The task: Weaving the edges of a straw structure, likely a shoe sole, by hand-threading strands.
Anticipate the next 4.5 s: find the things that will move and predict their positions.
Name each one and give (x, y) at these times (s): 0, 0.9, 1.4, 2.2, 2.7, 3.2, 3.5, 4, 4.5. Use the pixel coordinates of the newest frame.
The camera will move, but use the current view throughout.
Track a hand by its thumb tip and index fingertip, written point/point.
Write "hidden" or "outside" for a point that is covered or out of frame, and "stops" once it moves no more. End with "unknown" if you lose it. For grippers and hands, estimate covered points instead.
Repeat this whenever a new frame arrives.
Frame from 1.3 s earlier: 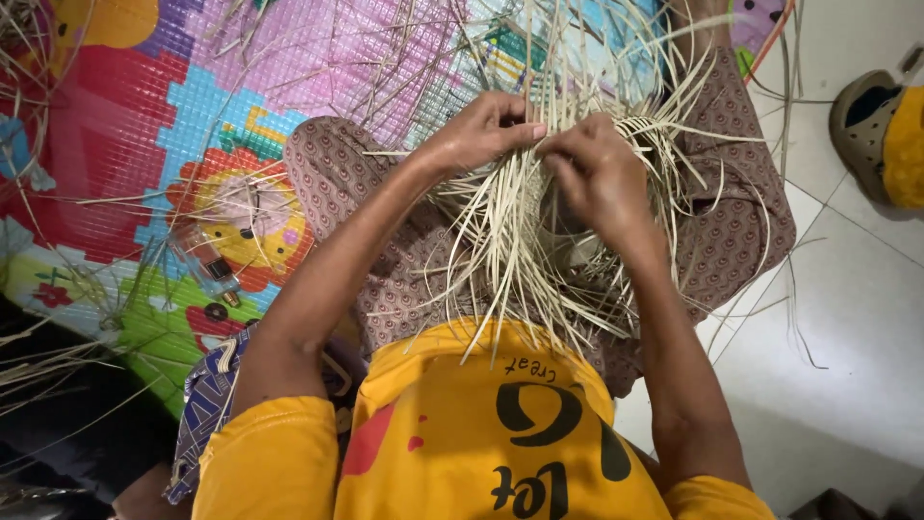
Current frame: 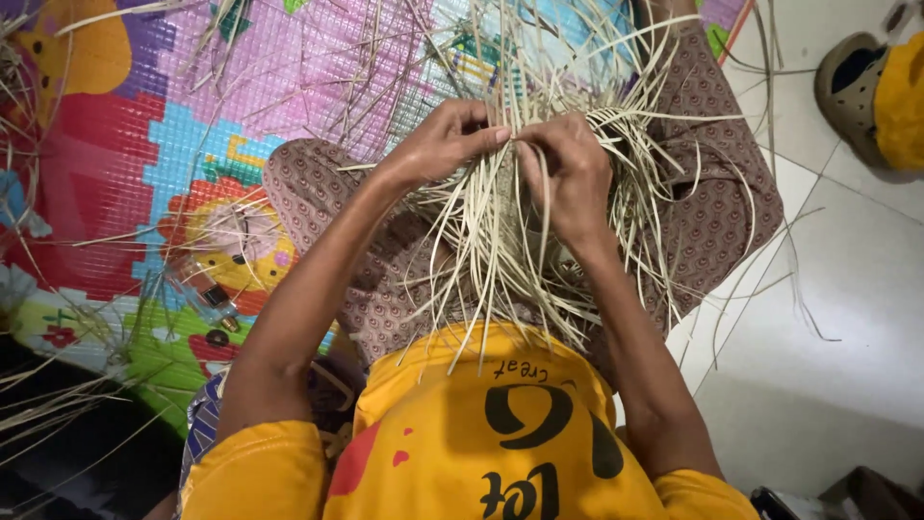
right hand: (525, 143)/(524, 140) (566, 79)/(570, 71) (518, 234)/(510, 217) (520, 219)/(537, 118) (796, 189)/(870, 198) (529, 176)/(544, 138) (622, 125)/(631, 87) (510, 136)/(520, 111) (510, 158)/(511, 152)

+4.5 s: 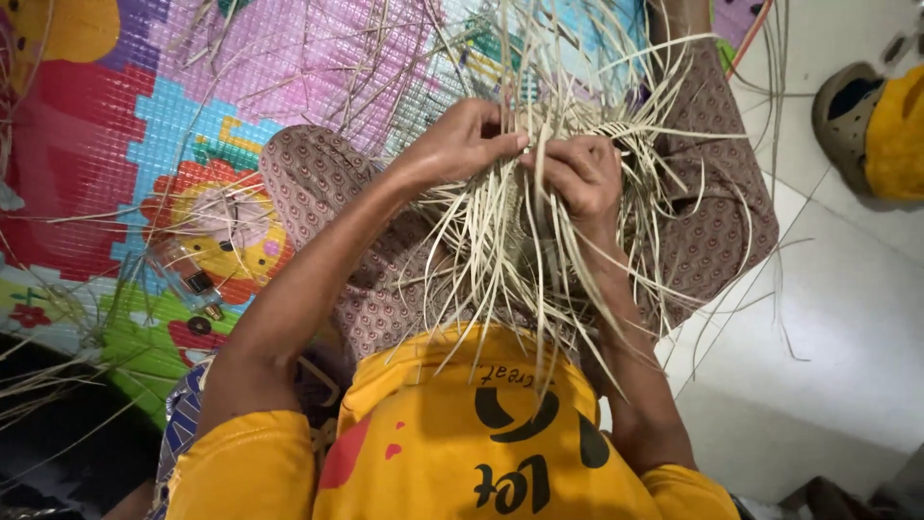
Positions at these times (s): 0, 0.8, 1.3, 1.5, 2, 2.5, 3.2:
left hand: (519, 143)/(512, 149) (521, 135)/(515, 134) (522, 138)/(526, 128) (522, 139)/(519, 137) (516, 140)/(515, 133) (530, 141)/(521, 131) (531, 120)/(524, 129)
right hand: (524, 164)/(526, 158) (525, 162)/(528, 159) (542, 105)/(542, 104) (535, 118)/(549, 100) (535, 142)/(536, 140) (539, 124)/(550, 105) (574, 152)/(587, 136)

